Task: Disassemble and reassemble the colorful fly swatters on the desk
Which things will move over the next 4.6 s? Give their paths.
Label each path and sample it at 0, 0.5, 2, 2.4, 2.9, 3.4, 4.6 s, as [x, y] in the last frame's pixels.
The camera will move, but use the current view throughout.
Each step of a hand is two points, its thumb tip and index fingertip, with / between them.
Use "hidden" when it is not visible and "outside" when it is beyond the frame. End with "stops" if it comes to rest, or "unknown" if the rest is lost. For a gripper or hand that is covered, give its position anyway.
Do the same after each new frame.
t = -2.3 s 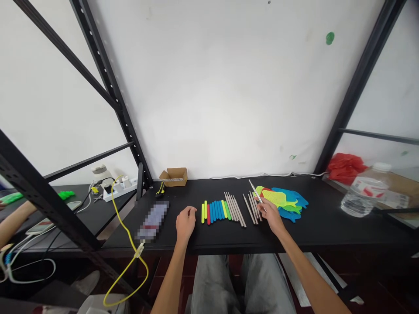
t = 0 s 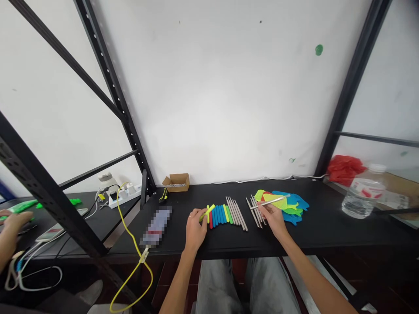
metal swatter rod: [267, 202] [268, 204] [254, 215] [254, 215] [254, 214] [247, 215] [250, 216]
yellow swatter handle: [208, 212] [222, 214] [225, 218] [225, 218] [226, 216] [216, 216] [219, 215]
left hand: [207, 215]/[211, 210] [217, 217]/[223, 214] [221, 219]/[227, 215] [222, 219]/[228, 216] [223, 217]/[226, 213] [212, 211]/[213, 209] [212, 212]/[214, 210]
right hand: [259, 205]/[257, 205] [263, 202]/[265, 204] [256, 215]/[256, 215] [256, 215]/[256, 215] [258, 214]/[255, 213] [257, 215]/[257, 211] [264, 211]/[267, 213]

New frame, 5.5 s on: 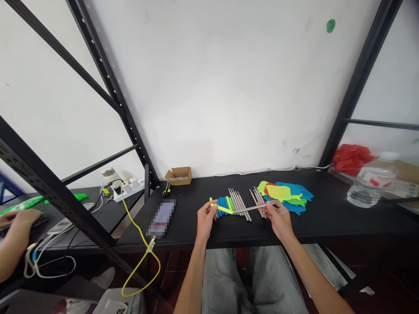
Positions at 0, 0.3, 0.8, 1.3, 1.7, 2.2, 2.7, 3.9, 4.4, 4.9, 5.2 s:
metal swatter rod: [253, 208] [252, 209] [252, 209] [253, 203] [251, 205] [246, 206] [244, 205] [241, 208] [239, 204] stops
right hand: [266, 202]/[269, 205] [263, 204]/[267, 207] [267, 202]/[270, 205] [270, 201]/[273, 204] [265, 203]/[268, 206] [262, 205]/[260, 201] [260, 205]/[259, 203] [258, 207]/[258, 206] [276, 189]/[280, 183] [281, 185]/[287, 182] [276, 191]/[277, 194]

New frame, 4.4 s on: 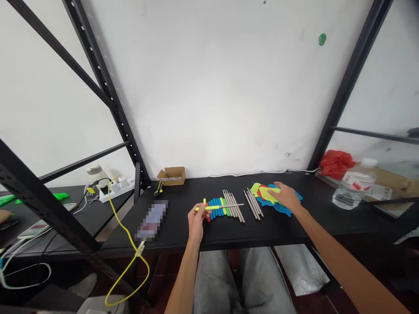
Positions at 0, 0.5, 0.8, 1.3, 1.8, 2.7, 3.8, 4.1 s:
metal swatter rod: [232, 206] [231, 207] [231, 204] [233, 206] [233, 206] [225, 195] [235, 206] [235, 206]
yellow mesh swatter head: [270, 194] [272, 190] [264, 194] [259, 199] [261, 197] [259, 202] [263, 199] [264, 198]
right hand: [268, 191]/[272, 185] [273, 187]/[278, 184] [269, 193]/[270, 196] [259, 206]/[260, 205] [260, 205]/[260, 204] [258, 208]/[266, 218] [263, 205]/[263, 206] [264, 205]/[263, 203]

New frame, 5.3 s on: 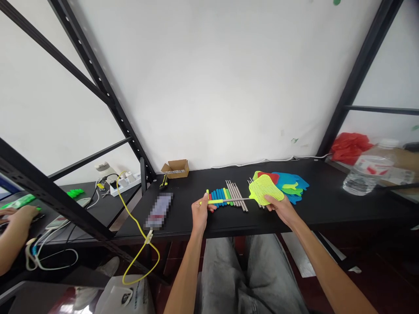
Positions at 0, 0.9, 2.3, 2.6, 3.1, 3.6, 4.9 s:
metal swatter rod: [236, 200] [238, 196] [247, 199] [245, 202] [233, 196] [190, 194] [189, 199]
yellow swatter handle: [211, 201] [217, 201] [231, 209] [231, 213] [224, 208] hidden [186, 216]
yellow mesh swatter head: [264, 190] [266, 188] [270, 184] [268, 187] [250, 177] [192, 178] [191, 185]
left hand: [207, 194]/[213, 204] [215, 196]/[221, 202] [232, 212]/[234, 211] [234, 214]/[232, 216] [227, 208]/[228, 202] [190, 203]/[190, 198] [205, 197]/[204, 196]

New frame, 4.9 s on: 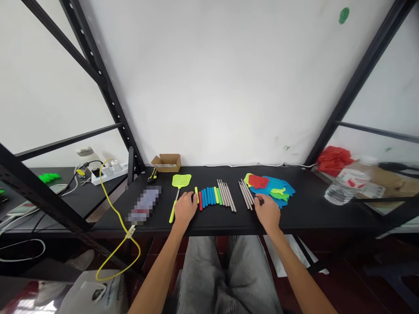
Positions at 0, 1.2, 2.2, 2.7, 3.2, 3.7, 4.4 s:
metal swatter rod: [249, 194] [271, 186] [271, 193] [269, 199] [254, 199] [245, 204] [246, 202]
yellow swatter handle: [196, 194] [194, 197] [198, 195] [204, 200] [204, 200] stops
left hand: [195, 195]/[194, 193] [196, 197]/[196, 197] [193, 197]/[195, 195] [195, 198]/[201, 197] [195, 200]/[200, 199] [196, 200]/[202, 201] [198, 196]/[201, 202]
right hand: [257, 198]/[255, 197] [262, 195]/[261, 195] [257, 198]/[256, 196] [261, 195]/[255, 196] [252, 197]/[247, 197] [244, 202]/[238, 202] [249, 199]/[243, 200]

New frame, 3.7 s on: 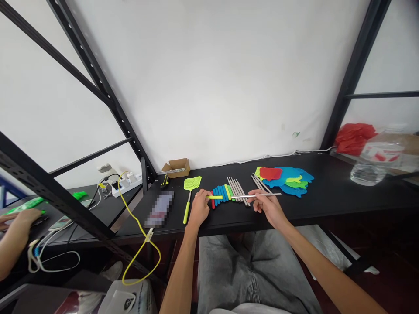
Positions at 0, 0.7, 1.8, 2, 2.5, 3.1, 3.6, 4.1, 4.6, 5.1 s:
metal swatter rod: [257, 195] [257, 193] [248, 196] [247, 196] [247, 196] [247, 196] [240, 195] [235, 200] stops
left hand: [207, 199]/[213, 199] [208, 194]/[212, 200] [210, 199]/[214, 197] [211, 199]/[215, 197] [211, 199]/[215, 198] [212, 197]/[215, 198] [202, 191]/[206, 195] unknown
right hand: [255, 194]/[249, 194] [260, 189]/[254, 192] [255, 193]/[251, 193] [254, 193]/[250, 194] [254, 193]/[250, 193] [252, 196]/[246, 194] [254, 193]/[251, 192] [247, 200]/[246, 205] [246, 201]/[245, 211] [245, 202]/[244, 201]

